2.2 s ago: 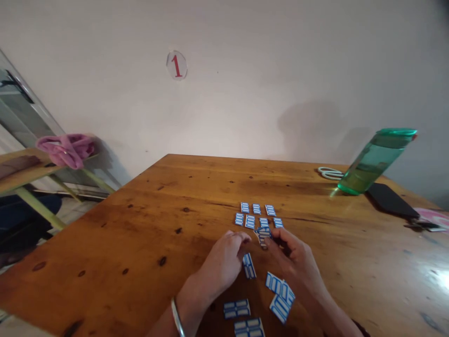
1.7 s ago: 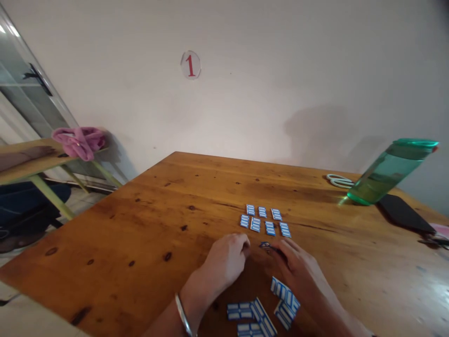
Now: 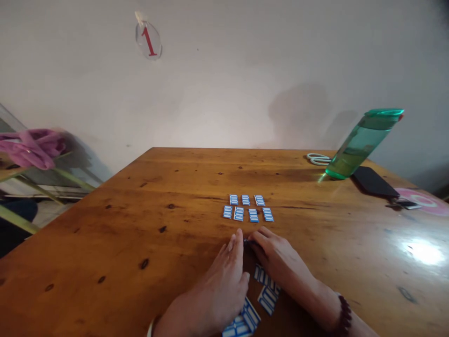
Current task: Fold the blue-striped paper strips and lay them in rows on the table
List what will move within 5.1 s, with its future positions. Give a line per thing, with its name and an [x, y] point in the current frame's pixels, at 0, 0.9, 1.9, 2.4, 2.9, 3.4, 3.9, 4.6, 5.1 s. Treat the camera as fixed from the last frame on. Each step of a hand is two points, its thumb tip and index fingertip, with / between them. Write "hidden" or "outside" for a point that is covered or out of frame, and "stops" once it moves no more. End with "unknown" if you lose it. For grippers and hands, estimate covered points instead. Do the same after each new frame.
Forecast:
left hand: [244, 274]/[241, 235] [244, 250]/[252, 239] [241, 250]/[245, 251] [241, 247]/[243, 252] [241, 247]/[243, 253] [241, 247]/[245, 253] [242, 248]/[246, 256] [240, 246]/[246, 250] [250, 241]/[252, 242]
right hand: [254, 241]/[248, 249] [249, 244]/[253, 255] [255, 248]/[246, 251] [267, 270]/[246, 238] [268, 269]/[245, 240] [262, 250]/[250, 240] [258, 249]/[249, 253] [257, 247]/[251, 253] [248, 243]/[251, 250]

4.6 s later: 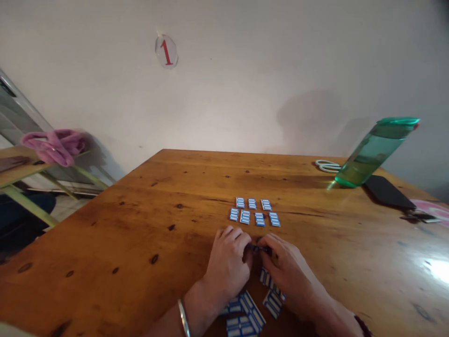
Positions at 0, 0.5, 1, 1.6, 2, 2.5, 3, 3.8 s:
blue-striped paper strip bundle: [257, 248] [257, 240] [252, 239] [259, 243] [264, 247] [263, 246] stops
left hand: [246, 248]/[252, 252] [257, 243]/[258, 245] [252, 237]/[252, 241] [259, 244]/[256, 244] [280, 276]/[264, 225] [277, 268]/[265, 226] [241, 240]/[250, 231] [244, 249]/[254, 238]
right hand: [263, 251]/[257, 256] [255, 245]/[258, 252] [256, 252]/[253, 225] [259, 242]/[263, 251] [267, 245]/[266, 247] [265, 243]/[265, 249] [278, 248]/[268, 251] [275, 247]/[267, 253]

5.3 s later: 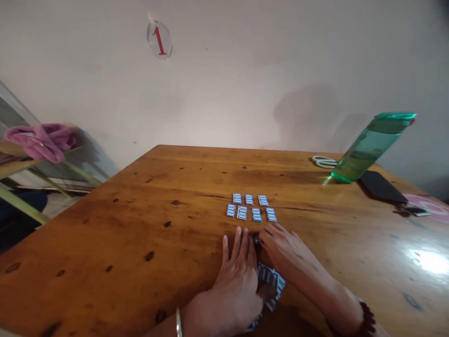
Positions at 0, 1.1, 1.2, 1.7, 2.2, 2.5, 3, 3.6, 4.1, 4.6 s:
blue-striped paper strip bundle: [256, 241] [259, 239] [258, 239] [254, 245] [254, 241] [252, 241] [260, 233] [242, 231] stops
left hand: [274, 287]/[255, 238] [255, 245]/[254, 234] [257, 245]/[256, 240] [252, 241]/[250, 245] [256, 247]/[249, 247] [254, 244]/[247, 246] [235, 223]/[237, 222] [223, 215]/[226, 213] stops
right hand: [268, 242]/[264, 249] [256, 241]/[258, 251] [255, 242]/[257, 250] [251, 245]/[254, 250] [254, 238]/[258, 246] [254, 239]/[260, 247] [261, 231]/[269, 241] [246, 228]/[249, 234] [249, 228]/[248, 235] [250, 229]/[248, 233]

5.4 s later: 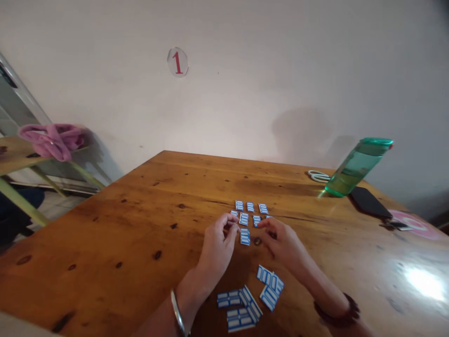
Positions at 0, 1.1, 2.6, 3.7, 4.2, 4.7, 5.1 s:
blue-striped paper strip: [250, 302] hidden [249, 299] [268, 244] stops
blue-striped paper strip: [272, 293] [273, 291] [234, 224] [252, 240] [254, 244] [251, 242] [248, 235]
left hand: [236, 226]/[240, 224] [265, 281]/[273, 281] [232, 220]/[238, 221] [257, 240]/[258, 244] [264, 246]/[258, 248] [257, 244]/[251, 241] [250, 237]/[248, 241]
right hand: [260, 232]/[257, 229] [280, 239]/[275, 240] [261, 312]/[244, 299] [262, 244]/[265, 250] [260, 245]/[265, 251] [265, 241]/[268, 248] [269, 240]/[269, 245]

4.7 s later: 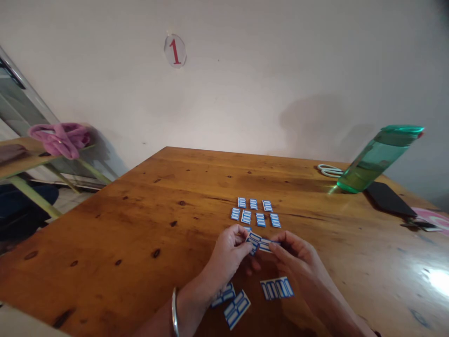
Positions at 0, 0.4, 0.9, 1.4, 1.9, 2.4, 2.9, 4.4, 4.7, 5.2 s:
blue-striped paper strip: [266, 245] [269, 244] [268, 242] [274, 240] [271, 241] [267, 242] [267, 242] [269, 244] [264, 249] [264, 251]
blue-striped paper strip: [253, 242] [249, 235] [250, 238] [252, 238] [252, 240] [253, 240] [253, 240] [253, 241] [256, 246] [261, 249]
left hand: [259, 245]/[252, 241] [252, 237]/[250, 241] [251, 240]/[251, 242] [249, 242]/[252, 244] [251, 242]/[251, 240] [254, 240]/[251, 238] [254, 241]/[254, 240] [261, 242]/[262, 242] [265, 247]/[268, 248] [271, 251]/[275, 253]

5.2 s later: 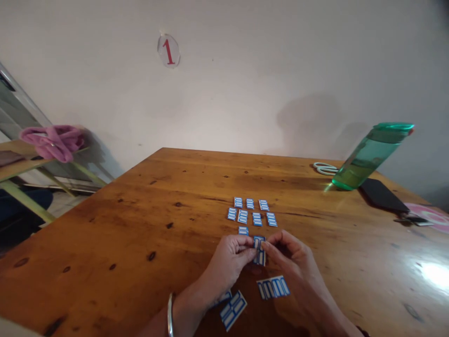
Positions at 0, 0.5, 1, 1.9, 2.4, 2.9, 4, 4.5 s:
blue-striped paper strip: [260, 251] [260, 251] [260, 252] [234, 223] [237, 226] [242, 234] [255, 247] [258, 250]
blue-striped paper strip: [257, 249] [257, 249] [257, 250] [234, 223] [237, 226] [242, 234] [254, 248] [257, 251]
blue-striped paper strip: [234, 310] [234, 310] [234, 310] [234, 310] [231, 317] [249, 251] [254, 261] [258, 257]
left hand: [266, 251]/[270, 252] [264, 252]/[270, 252] [263, 253]/[269, 257] [237, 223]/[235, 223] [240, 226]/[238, 227] [244, 234]/[243, 233] [268, 252]/[266, 255] [265, 251]/[273, 254]
right hand: [261, 241]/[268, 252] [262, 242]/[264, 242] [259, 243]/[264, 251] [252, 260]/[248, 268] [242, 303]/[234, 302] [257, 253]/[256, 257] [254, 253]/[260, 265] [261, 247]/[267, 257]

